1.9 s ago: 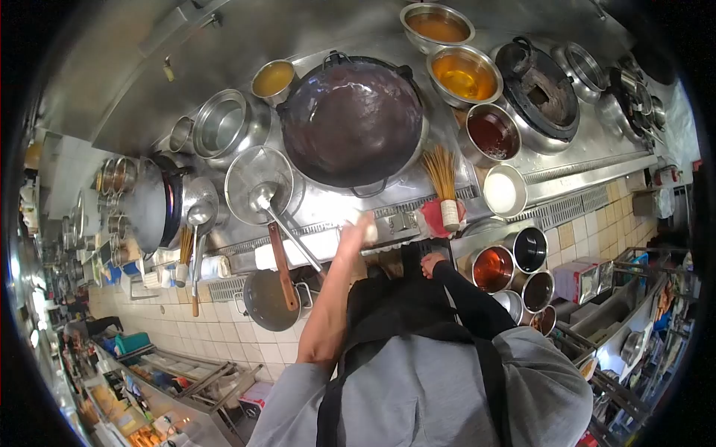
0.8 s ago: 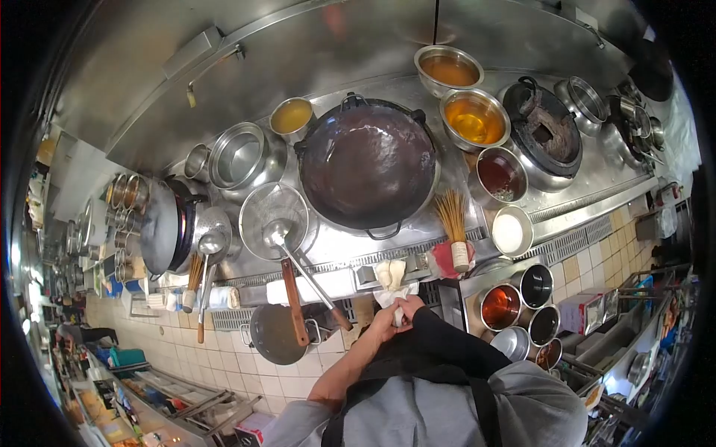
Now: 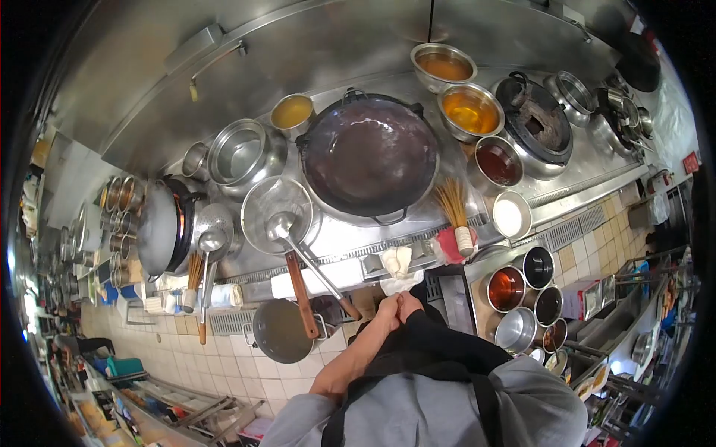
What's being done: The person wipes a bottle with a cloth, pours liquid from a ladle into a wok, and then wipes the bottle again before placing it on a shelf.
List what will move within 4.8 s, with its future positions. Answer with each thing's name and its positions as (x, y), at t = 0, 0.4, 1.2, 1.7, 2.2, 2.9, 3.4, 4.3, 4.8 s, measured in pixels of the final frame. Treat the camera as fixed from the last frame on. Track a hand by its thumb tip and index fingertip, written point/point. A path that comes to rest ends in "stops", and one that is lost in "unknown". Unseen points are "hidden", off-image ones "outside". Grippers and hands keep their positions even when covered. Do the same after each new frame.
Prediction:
long steel ladle: (308, 263) (308, 263) (285, 221) (248, 164) (314, 147) (324, 129) (243, 165) (375, 150) (249, 149)
left hand: (396, 292)/(403, 295) (393, 294)/(401, 298) (330, 362)/(328, 365) (349, 381)/(354, 385) (348, 363)/(351, 360) (288, 320)/(304, 314) (295, 327)/(302, 320) (329, 366)/(333, 366) (337, 369)/(342, 368)
right hand: (396, 298)/(400, 300) (393, 314)/(391, 311) (308, 263)/(313, 267) (249, 165)/(251, 170) (344, 153)/(341, 163) (369, 182)/(370, 165) (249, 171)/(249, 176) (410, 188)/(418, 185) (279, 169)/(283, 166)

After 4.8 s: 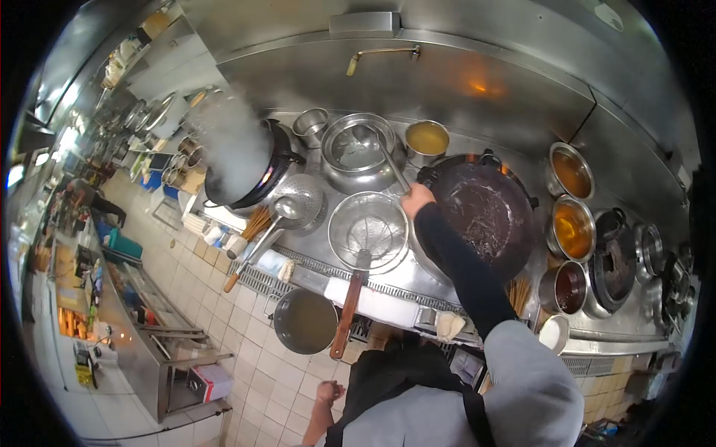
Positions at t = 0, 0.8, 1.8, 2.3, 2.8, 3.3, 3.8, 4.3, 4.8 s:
long steel ladle: (388, 160) (464, 199) (535, 219) (492, 271) (488, 287) stops
left hand: (335, 381)/(339, 382) (334, 368)/(339, 370) (333, 311)/(333, 312) (375, 312)/(377, 306) (446, 441)/(452, 437) unknown
right hand: (405, 194)/(408, 193) (491, 234)/(483, 236) (501, 257)/(514, 257) (481, 340)/(496, 325) outside unknown

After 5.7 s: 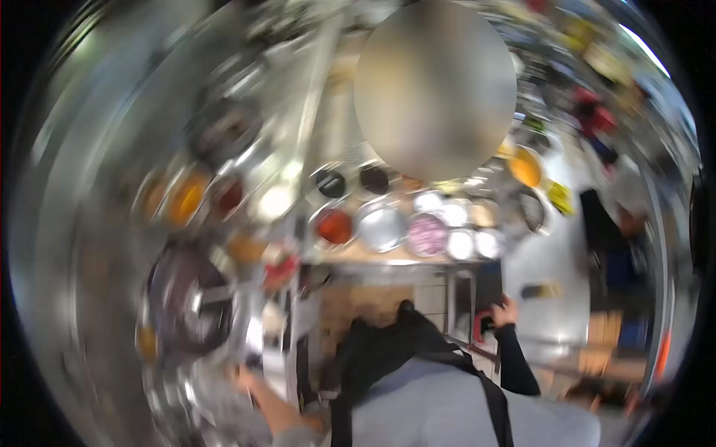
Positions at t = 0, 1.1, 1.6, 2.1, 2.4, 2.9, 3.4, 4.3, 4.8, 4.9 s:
large clear sauce bottle with gold flip cap: hidden (600, 55) (563, 133) (507, 307) (517, 321) (532, 329) (542, 336) (554, 328) stops
left hand: (240, 361)/(233, 360) (307, 305)/(298, 303) (416, 178)/(410, 168) (519, 281)/(512, 274) (534, 301)/(526, 292) (547, 312)/(540, 300) (571, 298)/(578, 289) (555, 292)/(561, 291) (554, 296)/(556, 286) (555, 296)/(553, 284)
right hand: (492, 305)/(499, 295) (606, 29)/(612, 38) (595, 123)/(592, 127) (510, 310)/(517, 309) (514, 330)/(524, 325) (536, 335)/(545, 328) (551, 330)/(553, 335) (540, 289)/(557, 288) (542, 286)/(550, 287) (542, 286)/(549, 286)

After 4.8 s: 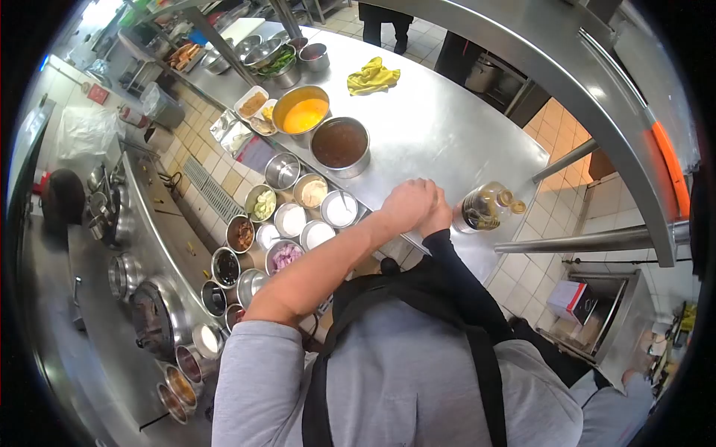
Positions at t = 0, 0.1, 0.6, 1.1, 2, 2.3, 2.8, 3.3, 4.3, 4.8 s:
large clear sauce bottle with gold flip cap: (483, 209) (483, 209) (483, 209) (483, 209) (483, 209) (483, 209) (483, 209) (483, 209) (465, 236) (462, 233)
left hand: (432, 204)/(424, 190) (433, 202)/(419, 191) (425, 198)/(424, 188) (424, 192)/(417, 187) (266, 390)/(261, 388) (249, 445)/outside (282, 325)/(278, 318) (372, 254)/(371, 243) (421, 211)/(414, 180) (420, 209)/(415, 182)
right hand: (417, 198)/(428, 186) (415, 199)/(426, 186) (409, 201)/(424, 185) (401, 200)/(413, 185) (406, 255)/(406, 238) (370, 265)/(362, 251) (438, 261)/(439, 253) (480, 230)/(517, 211) (455, 219)/(469, 230) (444, 214)/(464, 224)

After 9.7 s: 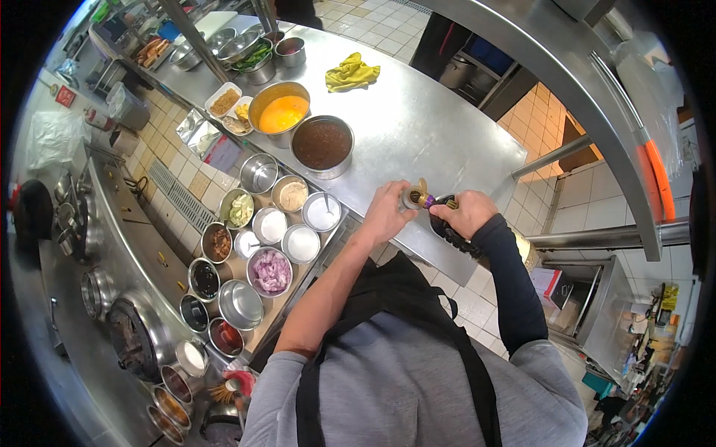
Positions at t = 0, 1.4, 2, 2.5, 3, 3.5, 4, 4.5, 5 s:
large clear sauce bottle with gold flip cap: (461, 226) (461, 227) (461, 228) (461, 230) (458, 233) (435, 251) (331, 271) (172, 240) outside
left hand: (413, 213)/(406, 184) (413, 213)/(407, 185) (413, 213)/(407, 184) (413, 213)/(407, 185) (414, 213)/(407, 186) (427, 234)/(410, 194) (291, 254)/(300, 251) (195, 300)/(195, 278) (235, 328)/(237, 321)
right hand: (432, 210)/(462, 215) (432, 211)/(463, 217) (432, 211)/(463, 216) (432, 212)/(463, 217) (435, 214)/(462, 220) (433, 250)/(440, 249) (325, 298)/(338, 284) (187, 264)/(201, 251) unknown

